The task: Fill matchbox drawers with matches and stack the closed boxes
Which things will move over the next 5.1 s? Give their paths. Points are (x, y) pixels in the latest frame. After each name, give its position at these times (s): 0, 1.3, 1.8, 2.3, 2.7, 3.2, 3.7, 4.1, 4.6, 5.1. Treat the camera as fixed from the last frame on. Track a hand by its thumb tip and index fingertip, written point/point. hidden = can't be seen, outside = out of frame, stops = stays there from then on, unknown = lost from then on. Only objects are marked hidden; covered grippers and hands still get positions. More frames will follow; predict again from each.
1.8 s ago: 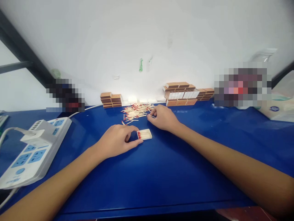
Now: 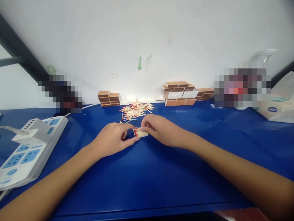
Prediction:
red-tipped match: hidden hidden hidden hidden hidden hidden (148, 111) (149, 115) (140, 130) (141, 129)
right hand: (141, 127)/(145, 130) (146, 132)/(150, 133) (144, 131)/(148, 132) (144, 131)/(148, 133) (147, 131)/(148, 132) (150, 113)/(151, 112) (149, 112)/(153, 113) (151, 114)/(154, 116) (145, 129)/(146, 131) (145, 128)/(147, 131)

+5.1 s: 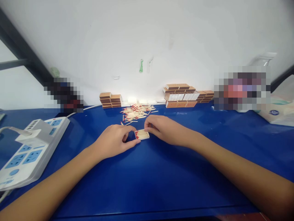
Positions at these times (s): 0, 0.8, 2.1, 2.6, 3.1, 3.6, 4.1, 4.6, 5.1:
brown matchbox sleeve: (208, 91) (208, 91) hidden (211, 91) (199, 97) (181, 106) (154, 121) stops
right hand: (146, 129)/(148, 132) (142, 134)/(143, 136) unknown

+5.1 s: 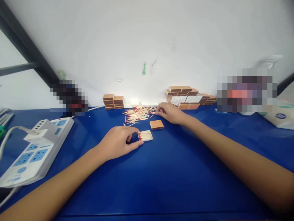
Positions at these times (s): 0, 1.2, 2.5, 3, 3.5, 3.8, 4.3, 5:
red-tipped match: (153, 113) (155, 113) (144, 135) (144, 135) (144, 134) (142, 136) (144, 134) (142, 137)
right hand: (156, 113)/(158, 114) (160, 113)/(161, 113) (149, 136)/(151, 138) (148, 136)/(151, 139) (150, 136)/(152, 139) (149, 136)/(151, 139) (150, 135)/(152, 136) (147, 135)/(149, 136)

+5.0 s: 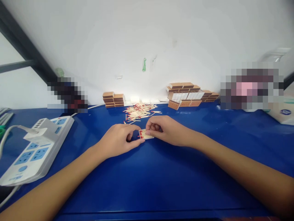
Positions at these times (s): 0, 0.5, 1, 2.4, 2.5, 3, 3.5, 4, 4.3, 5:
white matchbox drawer full of matches: (145, 134) (145, 136) (147, 136) (139, 128) (138, 132) hidden hidden hidden hidden hidden
brown matchbox sleeve: (156, 120) (156, 120) hidden (146, 126) (144, 129) (139, 121) (116, 94) stops
left hand: (143, 140)/(142, 134) (143, 142)/(141, 135) (143, 142)/(141, 135) (141, 135)/(139, 128) (144, 140)/(140, 128) (137, 129)/(136, 120) (115, 97)/(114, 90) (123, 101)/(125, 96) (133, 122)/(134, 119) (133, 128)/(132, 121)
right hand: (147, 133)/(150, 134) (147, 134)/(150, 138) (148, 130)/(152, 133) (150, 132)/(148, 123) (147, 134)/(143, 125) (148, 125)/(145, 119) (155, 118)/(158, 119) (156, 118)/(159, 120) (174, 101)/(173, 99) (158, 109)/(158, 107)

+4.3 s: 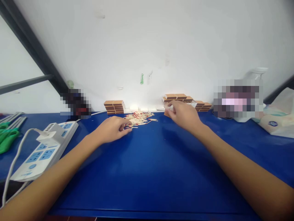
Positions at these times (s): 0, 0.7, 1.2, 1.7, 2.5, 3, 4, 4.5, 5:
small bunch of red-tipped matches: hidden hidden (149, 121) (149, 123) (138, 140) (138, 141) (138, 141) (138, 141) hidden
red-tipped match: hidden hidden hidden hidden hidden hidden (141, 125) (144, 130) (140, 140)
left hand: (130, 129)/(131, 125) (129, 134)/(129, 128) (138, 151)/(136, 144) (137, 145)/(135, 140) (138, 149)/(136, 142) (139, 148)/(138, 141) (139, 149)/(137, 142) (138, 146)/(135, 140) (138, 146)/(134, 141)
right hand: (168, 111)/(168, 109) (154, 117)/(153, 116) (154, 120)/(154, 119) (155, 122)/(157, 125) (145, 139)/(146, 141) (156, 139)/(156, 136) (142, 126)/(144, 127) (145, 130)/(149, 133) (145, 140)/(145, 141)

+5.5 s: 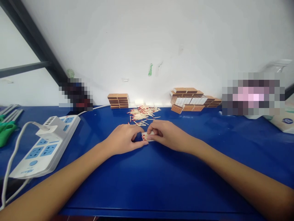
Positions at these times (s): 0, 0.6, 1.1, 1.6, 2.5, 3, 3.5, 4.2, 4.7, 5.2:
red-tipped match: hidden (156, 118) (147, 132) (149, 128) (151, 125) hidden hidden hidden hidden hidden
red-tipped match: hidden hidden hidden hidden hidden (153, 121) (149, 127) (150, 127) stops
right hand: (148, 136)/(151, 137) (157, 122)/(156, 118) (150, 130)/(153, 132) (150, 125)/(153, 127) (155, 124)/(156, 124) (157, 121)/(158, 122) (151, 126)/(154, 128) (153, 127)/(156, 129) (154, 127)/(156, 130) (156, 126)/(157, 129)

